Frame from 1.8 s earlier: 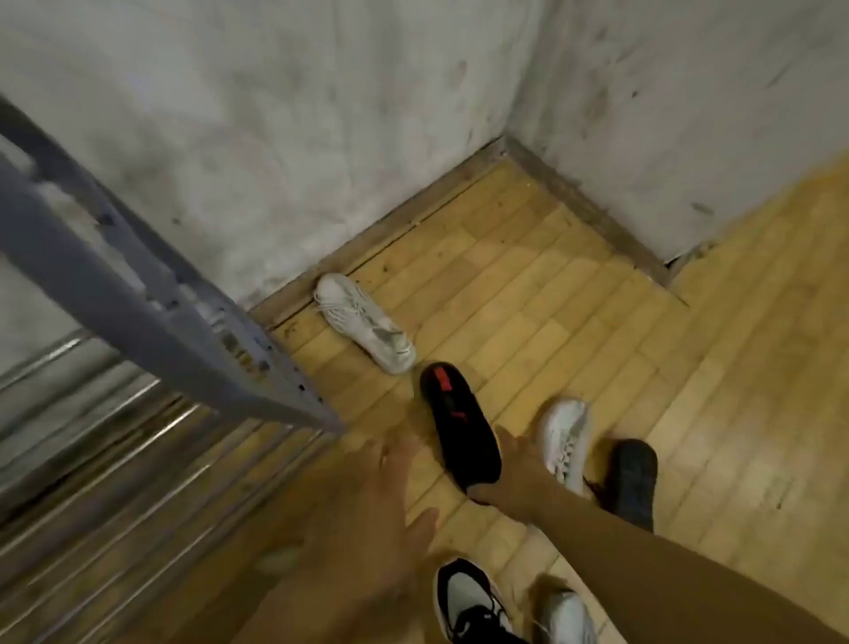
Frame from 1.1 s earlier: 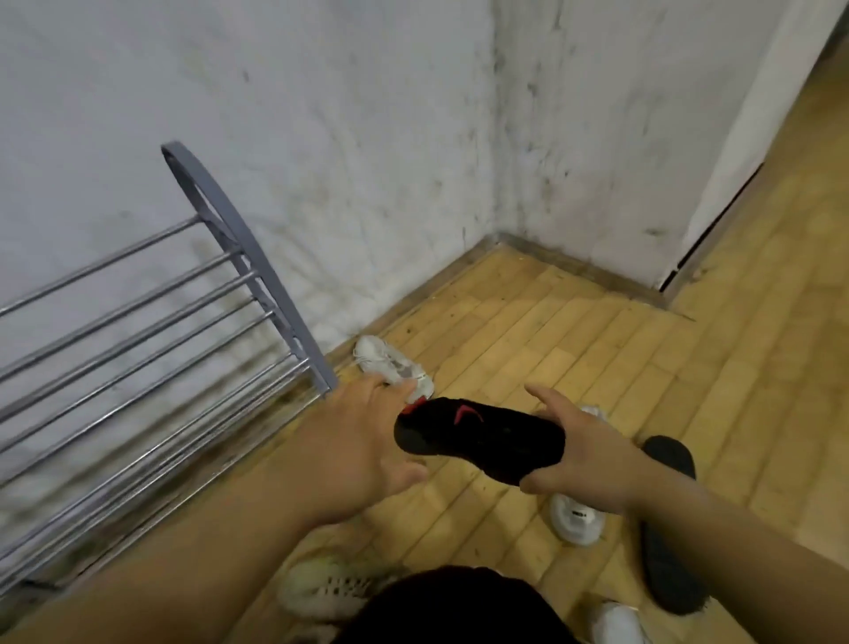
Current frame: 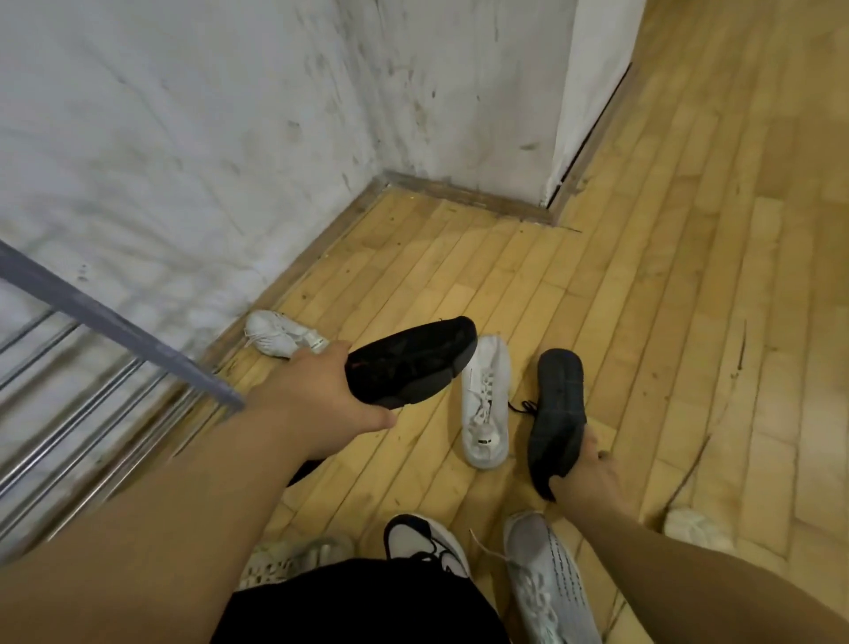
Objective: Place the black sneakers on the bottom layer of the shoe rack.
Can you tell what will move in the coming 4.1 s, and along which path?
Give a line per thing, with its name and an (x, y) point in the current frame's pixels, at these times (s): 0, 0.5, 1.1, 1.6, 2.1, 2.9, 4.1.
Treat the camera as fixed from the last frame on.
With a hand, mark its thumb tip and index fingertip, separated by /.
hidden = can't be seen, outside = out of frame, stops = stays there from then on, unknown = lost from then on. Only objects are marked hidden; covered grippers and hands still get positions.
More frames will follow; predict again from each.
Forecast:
black sneaker with red heel tab: (405, 365) (403, 359) (418, 360) (427, 377) (105, 400) outside outside
black sneaker with orange marks: (557, 421) (555, 405) (581, 415) (569, 475) (569, 475) hidden hidden
left hand: (399, 417)/(356, 357) (398, 409)/(363, 364) (411, 414)/(374, 350) (412, 436)/(388, 367) (115, 520)/(108, 359) outside outside
right hand: (553, 478)/(587, 422) (521, 466)/(571, 419) (604, 453)/(648, 441) (508, 363)/(547, 321) (82, 304)/(97, 213) outside outside

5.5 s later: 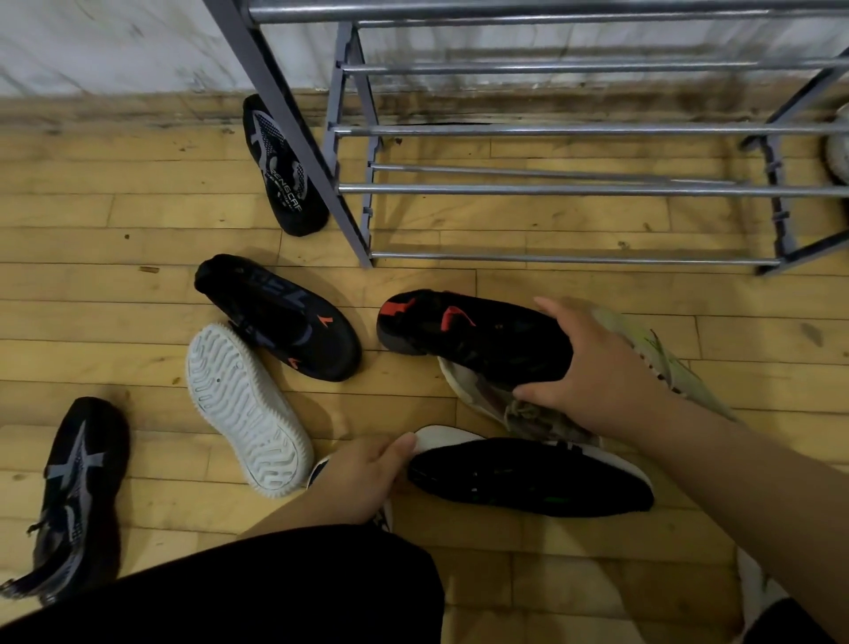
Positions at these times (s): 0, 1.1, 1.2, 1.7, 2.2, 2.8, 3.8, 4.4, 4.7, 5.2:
black sneaker with red heel tab: (480, 336) (170, 409) (87, 442) hidden outside outside outside hidden hidden hidden
black sneaker with white sole edge: (531, 475) hidden hidden hidden hidden hidden hidden hidden (548, 530) (548, 530)
left hand: (410, 429)/(409, 465) (149, 463)/(112, 413) (77, 519)/(27, 463) outside outside outside outside unknown
right hand: (512, 390)/(533, 295) (216, 445)/(150, 350) (129, 477)/(19, 389) unknown

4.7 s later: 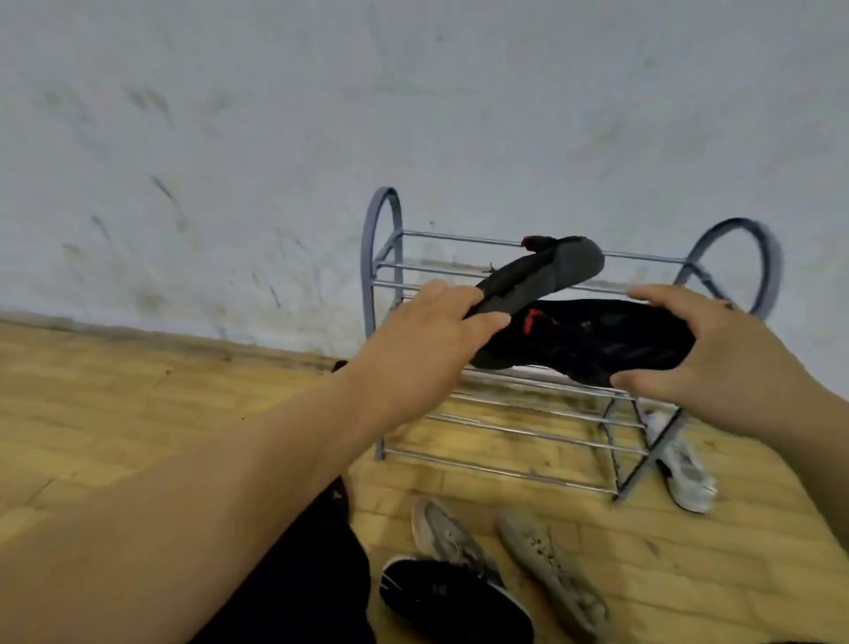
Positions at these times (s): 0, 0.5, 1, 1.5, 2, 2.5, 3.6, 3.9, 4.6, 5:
black sneaker with red heel tab: (584, 340) (634, 336) (626, 339) (640, 329) (651, 319) (650, 277) (584, 286) (583, 289) (622, 284) (614, 278)
black sneaker with red heel tab: (533, 279) (560, 225) (547, 266) (538, 269) (511, 263) (512, 264) (521, 272) (521, 269) (524, 271) (521, 261)
left hand: (442, 342)/(494, 305) (495, 291)/(529, 256) (523, 301)/(538, 269) (518, 298)/(499, 269) (501, 270)/(463, 248) (511, 288)/(474, 262) (520, 296)/(497, 264) (528, 298)/(488, 252) (531, 313)/(508, 263) (567, 279)/(556, 200)
right hand: (612, 387)/(615, 297) (667, 376)/(677, 314) (659, 378)/(667, 314) (675, 374)/(690, 306) (686, 363)/(711, 291) (660, 313)/(701, 271) (585, 304)/(609, 291) (599, 314)/(612, 296) (653, 318)/(672, 278) (704, 281)/(701, 242)

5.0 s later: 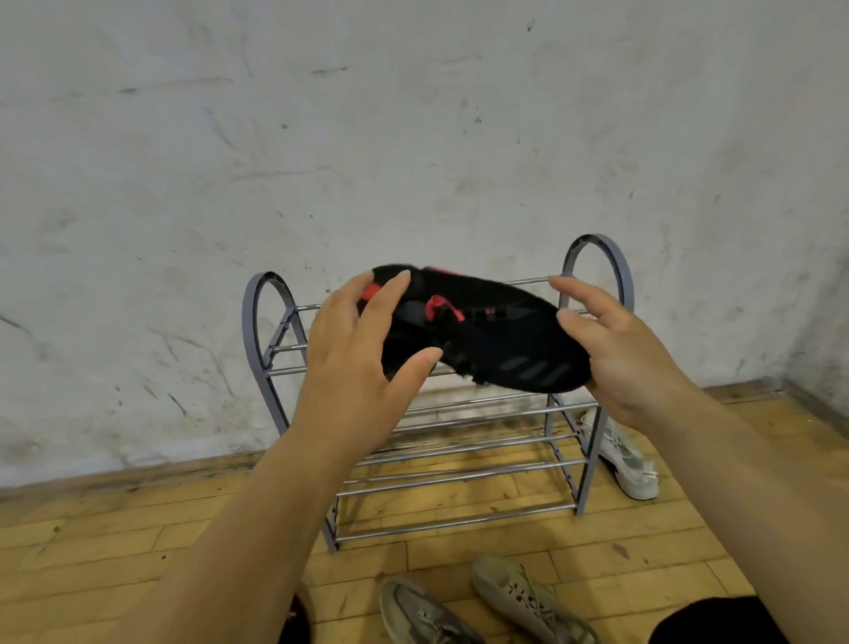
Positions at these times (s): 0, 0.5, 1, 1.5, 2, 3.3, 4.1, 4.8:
black sneaker with red heel tab: (478, 329) (407, 439) (322, 433) (290, 412) (313, 383) (438, 459) (438, 501) (404, 431)
black sneaker with red heel tab: (444, 271) (444, 271) (444, 271) (388, 339) (446, 324) (542, 474) (539, 482) (464, 381)
left hand: (431, 344)/(401, 271) (385, 411)/(404, 351) (296, 395)/(314, 344) (259, 383)/(270, 340) (276, 360)/(280, 313) (444, 397)/(473, 349) (495, 418)/(473, 335) (407, 347)/(387, 293)
right hand: (556, 311)/(543, 277) (469, 364)/(448, 338) (435, 339)/(428, 330) (417, 366)/(429, 324) (520, 302)/(530, 284) (495, 334)/(514, 296) (479, 348)/(492, 321) (473, 380)/(474, 303)

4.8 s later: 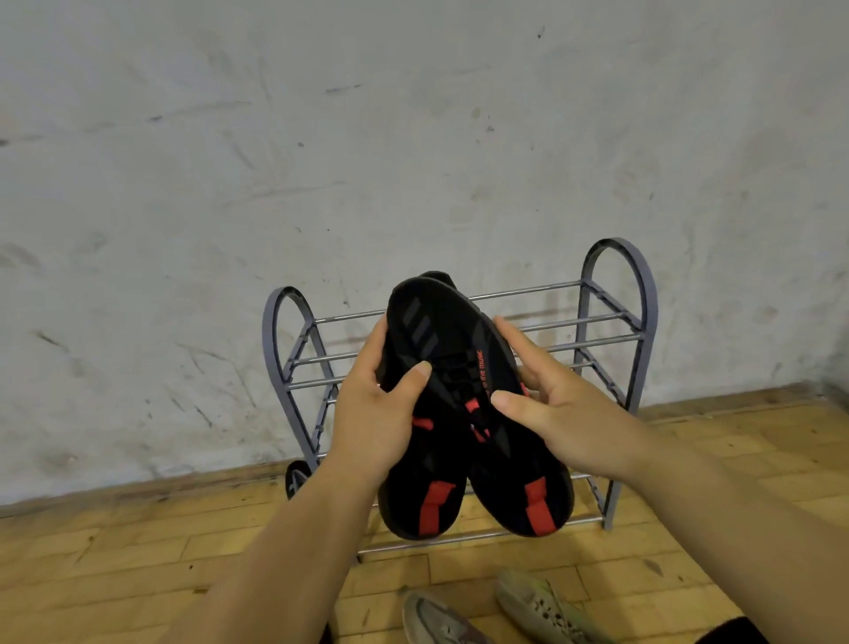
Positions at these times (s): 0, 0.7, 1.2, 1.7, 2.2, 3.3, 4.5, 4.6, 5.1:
black sneaker with red heel tab: (422, 445) (409, 403) (420, 368) (420, 372) (421, 370) (421, 362) (437, 370) (446, 380) (513, 446)
black sneaker with red heel tab: (480, 398) (506, 373) (495, 358) (481, 364) (482, 362) (479, 352) (510, 370) (520, 380) (606, 449)
left hand: (423, 360)/(402, 306) (386, 361)/(373, 328) (404, 357)/(367, 332) (403, 356)/(386, 324) (406, 345)/(387, 325) (393, 351)/(388, 342) (438, 421)/(418, 353) (451, 436)/(428, 362) (525, 527)/(489, 423)
right hand: (490, 393)/(490, 315) (526, 356)/(525, 304) (507, 341)/(521, 312) (491, 360)/(493, 316) (485, 369)/(497, 323) (495, 346)/(487, 333) (521, 412)/(521, 349) (534, 422)/(533, 354) (641, 517)/(619, 420)

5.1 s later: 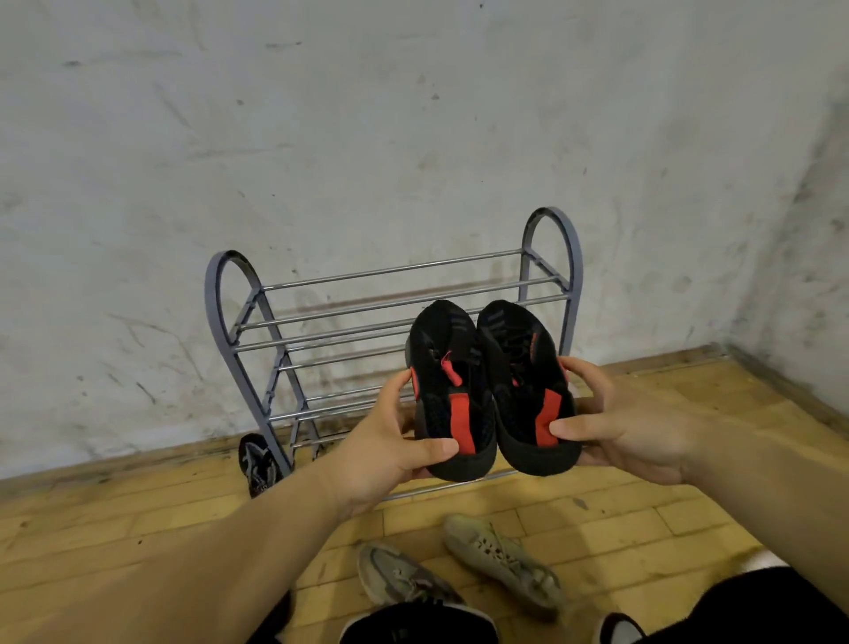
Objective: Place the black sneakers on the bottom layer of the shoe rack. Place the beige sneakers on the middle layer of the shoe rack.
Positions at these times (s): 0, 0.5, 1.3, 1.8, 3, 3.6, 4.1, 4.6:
black sneaker with red heel tab: (450, 390) (473, 486) (471, 467) (460, 446) (471, 438) stops
black sneaker with red heel tab: (528, 386) (543, 485) (511, 463) (493, 436) (506, 433) stops
beige sneaker with yellow-green stripe: (501, 563) (501, 563) (501, 563) (501, 563) (501, 563) (494, 574) (487, 558) (449, 459)
left hand: (455, 453)/(428, 370) (480, 545)/(447, 463) (483, 502)/(455, 458) (470, 478)/(445, 442) (466, 552)/(458, 520) (434, 581)/(430, 553) (433, 581)/(430, 565) (423, 479)/(422, 413)
right hand: (552, 438)/(541, 363) (565, 527)/(552, 449) (524, 497)/(522, 449) (507, 469)/(500, 435) (505, 587)/(502, 529) (511, 603)/(502, 544) (509, 587)/(491, 532) (494, 480)/(432, 404)

